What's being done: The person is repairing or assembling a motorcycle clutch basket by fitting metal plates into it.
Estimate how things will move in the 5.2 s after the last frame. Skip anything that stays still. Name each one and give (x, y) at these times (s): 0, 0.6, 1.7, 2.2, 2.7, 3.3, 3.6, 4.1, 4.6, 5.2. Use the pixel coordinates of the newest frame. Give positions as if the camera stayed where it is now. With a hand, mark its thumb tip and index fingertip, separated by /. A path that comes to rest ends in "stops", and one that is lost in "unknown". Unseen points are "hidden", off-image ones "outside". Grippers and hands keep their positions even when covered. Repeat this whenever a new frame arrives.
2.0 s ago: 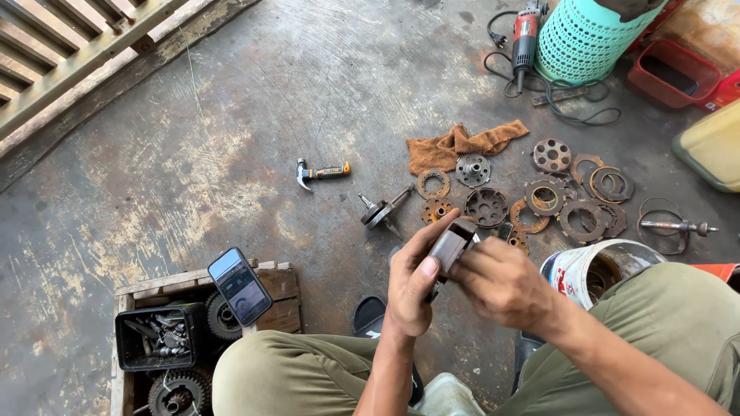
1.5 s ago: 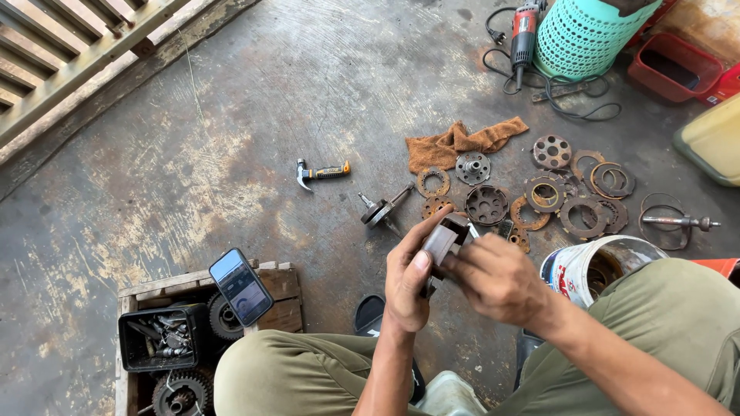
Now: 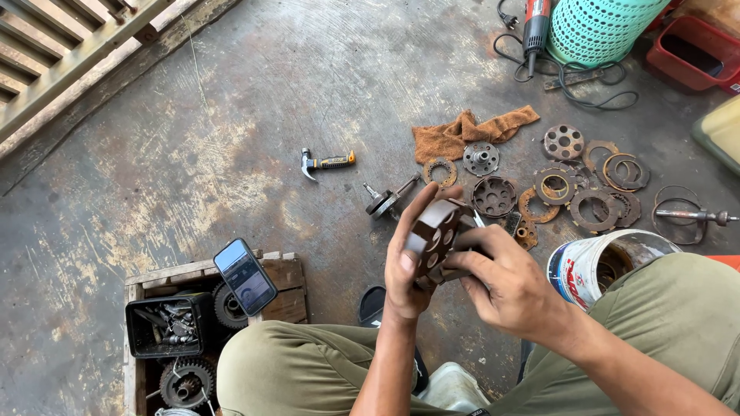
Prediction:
round metal clutch basket with holes: (437, 242) (435, 244) (436, 248) (445, 253) (448, 258) (447, 247) (448, 249) (448, 250) (436, 249) (427, 252)
small folded piece of sandpaper: (458, 267) (475, 275) (468, 276) hidden hidden hidden hidden hidden (490, 269) (469, 273)
left hand: (413, 256)/(436, 187) (415, 273)/(443, 195) (423, 290)/(446, 202) (431, 299)/(456, 209) (438, 304)/(461, 214) (429, 291)/(459, 207) (435, 293)/(460, 208) (437, 296)/(462, 208) (416, 293)/(445, 200) (404, 292)/(434, 209)
right hand: (464, 277)/(448, 263) (457, 281)/(445, 267) (460, 295)/(446, 274) (461, 291)/(442, 278) (460, 280)/(445, 267) (451, 288)/(428, 265) (453, 284)/(429, 262) (446, 266)/(435, 267) (466, 262)/(451, 261) (458, 285)/(444, 266)

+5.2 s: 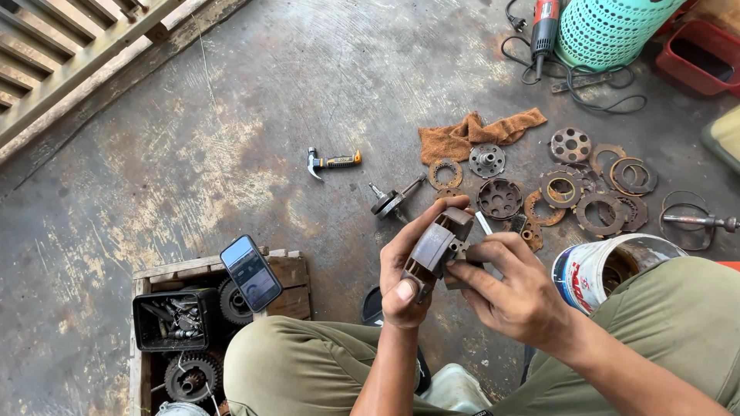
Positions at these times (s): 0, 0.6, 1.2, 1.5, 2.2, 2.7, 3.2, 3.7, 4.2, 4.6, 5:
round metal clutch basket with holes: (436, 250) (445, 247) (446, 250) (454, 255) stops
left hand: (413, 289)/(444, 207) (430, 287)/(453, 203) (427, 284)/(455, 208) (437, 291)/(465, 213) (436, 289)/(467, 215) (430, 291)/(464, 216) (431, 294)/(466, 218) (430, 298)/(467, 217) (439, 287)/(468, 214) (440, 289)/(467, 216) (439, 293)/(467, 220)
right hand: (465, 285)/(451, 266) (467, 290)/(446, 264) (449, 295)/(435, 270) (452, 291)/(441, 279) (459, 292)/(443, 271) (457, 297)/(440, 277) (453, 300)/(433, 277) (447, 289)/(440, 286) (447, 289)/(442, 270) (449, 290)/(437, 269) (455, 287)/(445, 272)

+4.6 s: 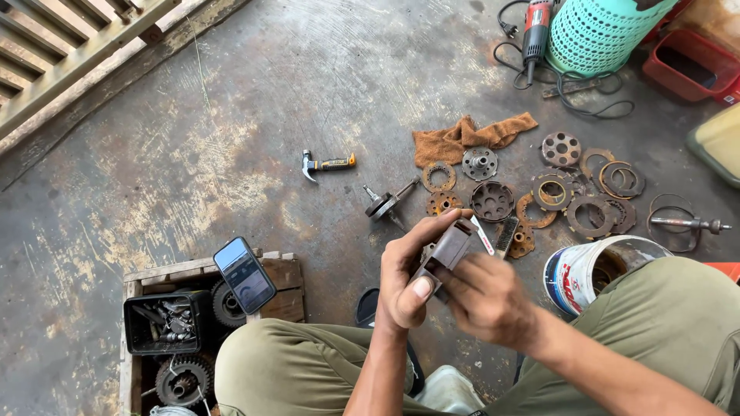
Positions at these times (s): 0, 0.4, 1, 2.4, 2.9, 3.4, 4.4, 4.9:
round metal clutch basket with holes: (445, 253) (444, 256) (443, 256) (423, 255) (423, 258) (420, 245) (424, 239) (426, 243)
small folded piece of sandpaper: hidden hidden hidden (512, 272) (527, 243) (502, 262) (499, 252) (486, 267)
left hand: (433, 288)/(459, 215) (431, 292)/(459, 219) (433, 292)/(457, 214) (401, 293)/(438, 211) (389, 292)/(436, 216) (372, 257)/(421, 197) (374, 261)/(416, 186) (398, 272)/(426, 193)
right hand: (443, 290)/(431, 269) (449, 287)/(438, 272) (437, 302)/(436, 296) (503, 274)/(488, 252) (512, 253)/(519, 237) (486, 266)/(484, 252) (488, 252)/(485, 245) (481, 261)/(470, 255)

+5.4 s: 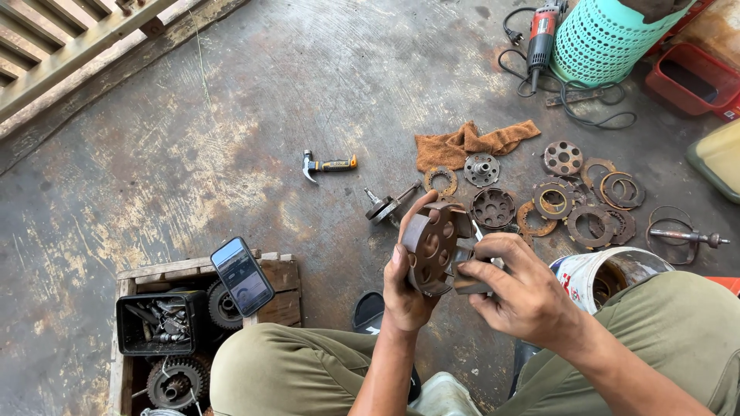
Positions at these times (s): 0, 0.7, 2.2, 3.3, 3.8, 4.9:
round metal clutch basket with holes: (437, 247) (440, 250) (454, 254) stops
small folded piece of sandpaper: (473, 284) (475, 269) hidden hidden hidden hidden
left hand: (405, 249)/(433, 194) (415, 268)/(442, 199) (444, 271)/(464, 202) (447, 265)/(467, 204) (442, 261)/(473, 203) (448, 259)/(476, 202)
right hand: (474, 293)/(465, 267) (476, 281)/(478, 273) (473, 270)/(452, 274) (470, 274)/(446, 275) (467, 280)/(448, 277) (463, 271)/(443, 272)

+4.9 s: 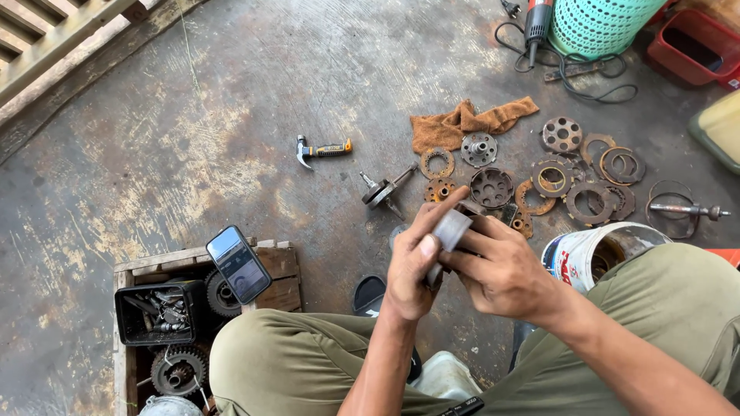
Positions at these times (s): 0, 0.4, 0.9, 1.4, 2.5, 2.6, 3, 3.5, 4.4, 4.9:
round metal clutch basket with holes: (449, 238) (445, 239) (445, 239) (445, 239) (453, 237) (449, 237) (442, 239) (433, 242) (442, 230) (451, 232)
small folded piece of sandpaper: hidden hidden hidden hidden hidden hidden hidden (523, 225) (496, 221) (496, 220)
left hand: (437, 245)/(466, 185) (431, 244)/(468, 187) (430, 243)/(465, 184) (427, 243)/(464, 188) (442, 246)/(469, 188) (433, 245)/(470, 188) (418, 248)/(459, 189) (407, 267)/(450, 193) (451, 272)/(405, 201) (485, 287)/(406, 210)
right hand: (455, 256)/(435, 258) (469, 261)/(442, 266) (468, 259)/(443, 267) (466, 263)/(442, 269) (457, 255)/(442, 255) (462, 258)/(442, 260) (479, 258)/(458, 270) (525, 234)/(526, 234) (503, 225)/(480, 209) (504, 225)/(479, 207)

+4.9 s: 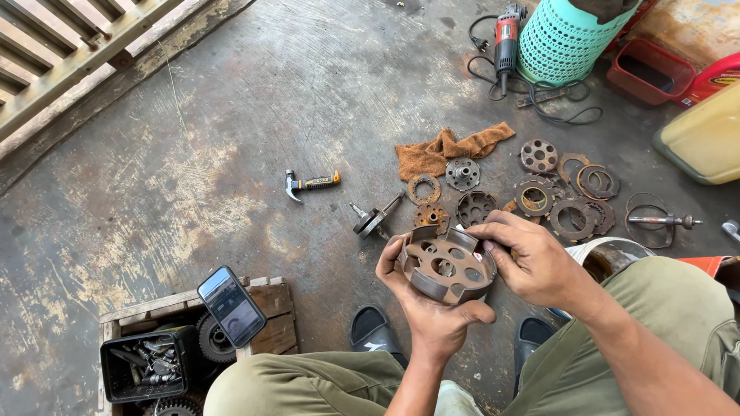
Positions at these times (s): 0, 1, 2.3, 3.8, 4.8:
round metal clutch basket with holes: (447, 265) (420, 265) (436, 264) (438, 267) (441, 272)
small folded piece of sandpaper: (488, 246) (508, 244) hidden hidden hidden
left hand: (487, 320)/(402, 243) (366, 266)/(406, 217) (399, 260)/(430, 225) (399, 258)/(429, 225) (394, 251)/(451, 239)
right hand: (496, 251)/(470, 235) (503, 255)/(480, 224) (435, 276)/(422, 271) (433, 281)/(425, 271) (427, 274)/(420, 264)

